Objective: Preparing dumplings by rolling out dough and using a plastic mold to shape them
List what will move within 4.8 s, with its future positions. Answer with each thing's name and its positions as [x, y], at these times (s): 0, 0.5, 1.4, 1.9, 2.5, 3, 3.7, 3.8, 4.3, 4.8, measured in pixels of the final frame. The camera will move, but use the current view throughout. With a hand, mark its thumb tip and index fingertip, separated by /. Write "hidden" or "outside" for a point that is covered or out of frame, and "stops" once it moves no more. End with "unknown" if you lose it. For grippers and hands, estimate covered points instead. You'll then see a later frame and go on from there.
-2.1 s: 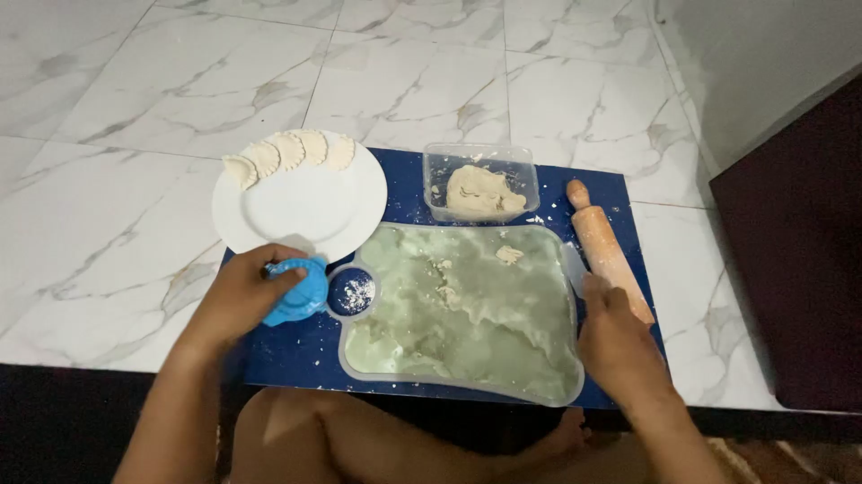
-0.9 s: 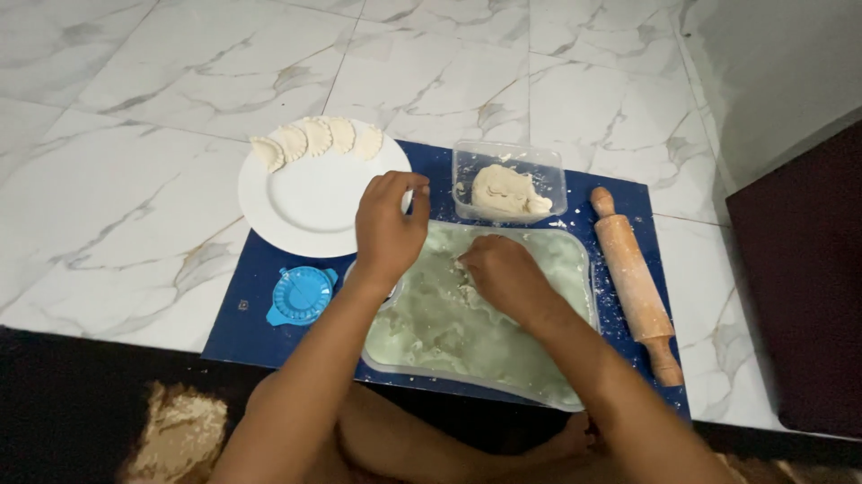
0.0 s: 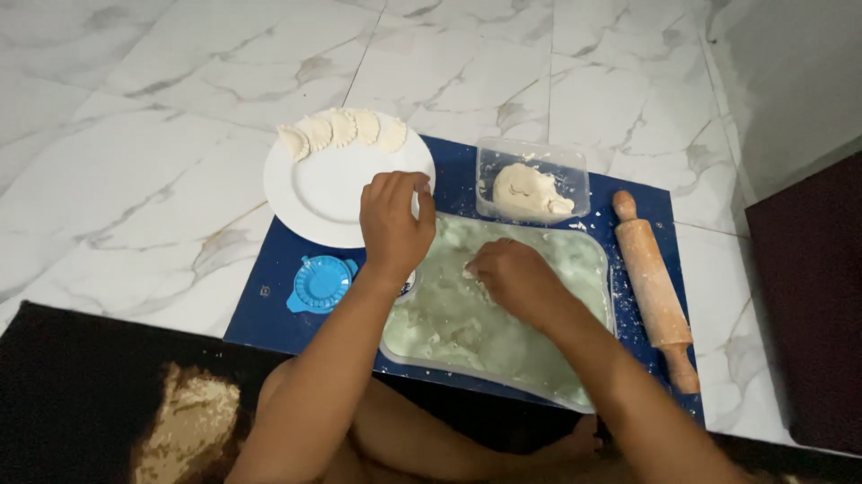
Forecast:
small piece of dough: [470, 272] [484, 279] [473, 276] [463, 279] [452, 282] [473, 290] [487, 248] [486, 250] [547, 248] [557, 260]
left hand: [421, 189]/[428, 184] [423, 190]/[431, 187] [422, 193]/[431, 185] [420, 193]/[427, 186] [422, 194]/[429, 187] [425, 195]/[434, 189] [425, 197]/[433, 191] [427, 198]/[432, 192] [428, 199]/[435, 198] [428, 199]/[436, 200]
right hand: [477, 274]/[471, 274] [497, 278]/[486, 277] [471, 286]/[469, 265] [467, 271]/[456, 273] [454, 281]/[451, 283] [470, 298]/[470, 280] [491, 252]/[483, 246] [490, 253]/[485, 248] [554, 221]/[536, 237] [554, 244]/[556, 225]

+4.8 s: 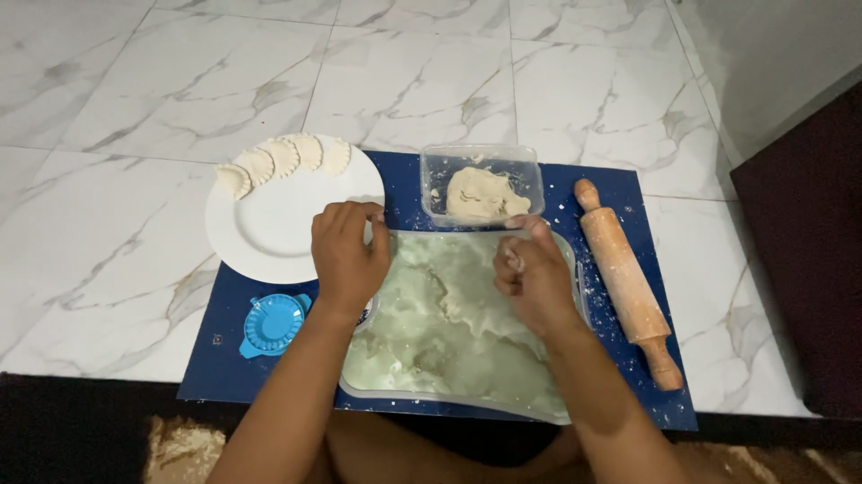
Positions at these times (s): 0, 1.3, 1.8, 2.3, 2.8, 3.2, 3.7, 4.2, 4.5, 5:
small piece of dough: [517, 261] [457, 196] [462, 186] [486, 166] [494, 253] [495, 272] [504, 276] [497, 262] [493, 266] [512, 263]
left hand: [374, 217]/[381, 217] [383, 227]/[390, 223] stops
right hand: [512, 244]/[512, 224] [452, 212]/[451, 190] [459, 196]/[456, 180] [486, 169]/[481, 138] [482, 233]/[484, 224] [477, 255]/[479, 251] [503, 224]/[503, 264] [485, 252]/[483, 242] [481, 250]/[480, 245] [523, 220]/[510, 254]

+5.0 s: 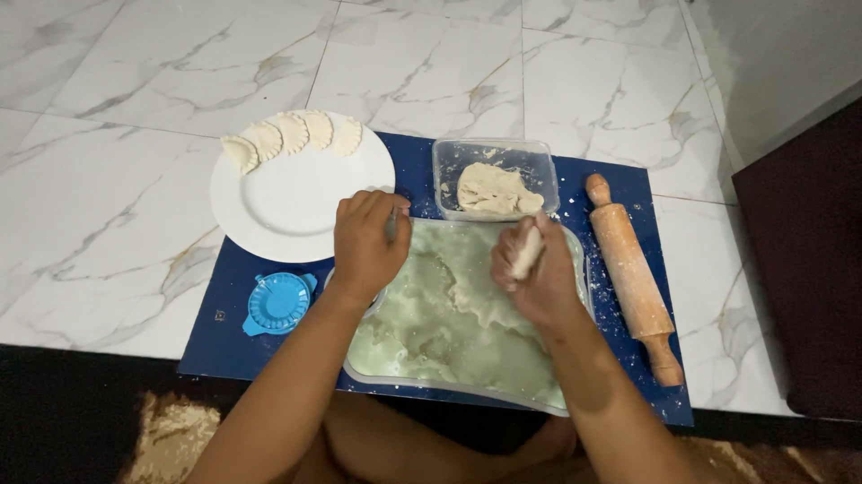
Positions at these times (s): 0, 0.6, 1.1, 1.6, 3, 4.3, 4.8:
small piece of dough: [527, 253] [526, 258] [518, 252] [517, 252] [511, 229] [530, 239] [534, 233]
left hand: [399, 211]/[407, 209] [400, 211]/[408, 210] [400, 211]/[407, 208] [400, 212]/[406, 209] [397, 208]/[402, 204] [445, 183]/[454, 186] [443, 182]/[452, 181]
right hand: [541, 210]/[525, 244] [531, 211]/[528, 248] [524, 218]/[509, 226] [528, 213]/[518, 243] [524, 204]/[498, 199] [535, 204]/[519, 212] [552, 208]/[535, 219]

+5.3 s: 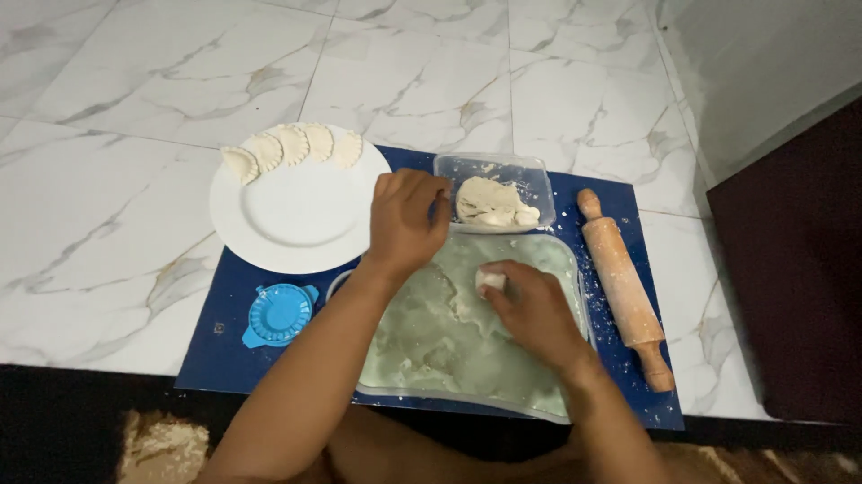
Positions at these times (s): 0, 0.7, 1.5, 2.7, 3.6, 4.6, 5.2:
small piece of dough: [490, 278] [441, 210] [421, 212] [473, 211] [544, 242] [533, 224] [550, 240]
left hand: [443, 194]/[448, 191] [472, 213]/[464, 192] [449, 197]/[440, 191] [473, 206]/[472, 183] [442, 185]/[444, 163] [435, 188]/[443, 172] [439, 185]/[447, 174]
right hand: [486, 289]/[479, 268] [552, 202]/[541, 215] [522, 211]/[518, 231] [474, 250]/[493, 217] [571, 193]/[552, 236] [559, 202]/[534, 205] [562, 194]/[556, 230]

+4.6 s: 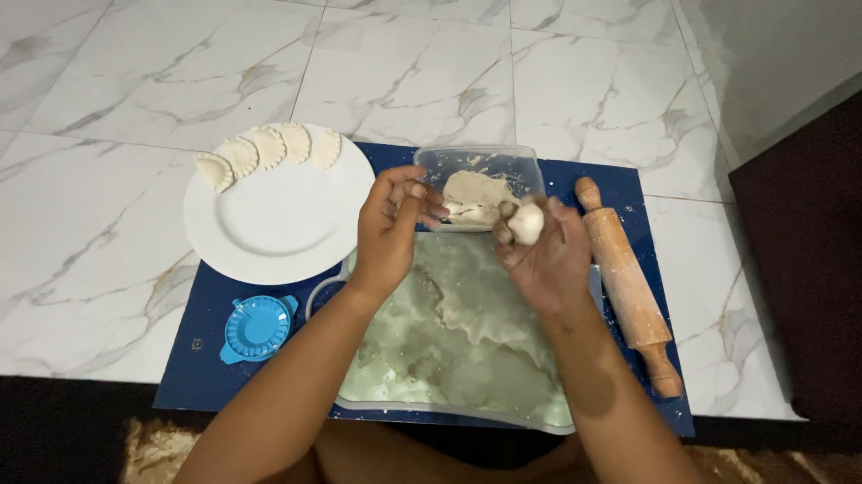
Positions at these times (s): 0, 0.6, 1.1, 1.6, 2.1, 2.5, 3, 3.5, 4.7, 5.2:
small piece of dough: [527, 223] [545, 240] [533, 239] [518, 220] [524, 228] [542, 243] [528, 245] [522, 240] [538, 240] [546, 249]
right hand: [555, 199]/[527, 203] [557, 190]/[551, 230] [547, 191]/[530, 225] [533, 204]/[522, 194] [546, 203]/[516, 206] [556, 194]/[547, 234] [546, 192]/[529, 233] [506, 216]/[509, 209] [554, 192]/[543, 231] [561, 194]/[551, 234]

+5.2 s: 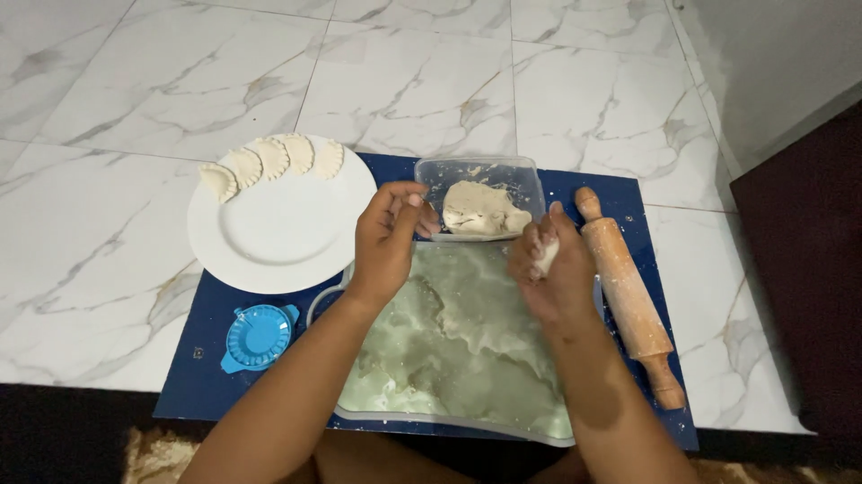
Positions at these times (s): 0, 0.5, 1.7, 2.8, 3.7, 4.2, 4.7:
small piece of dough: [544, 257] [539, 255] [542, 251] [511, 241] [537, 250] [526, 248] [522, 234]
right hand: [558, 202]/[549, 242] [557, 201]/[540, 242] [556, 200]/[543, 238] [522, 220]/[511, 210] [551, 204]/[539, 237] [527, 220]/[518, 215] [534, 214]/[519, 207]

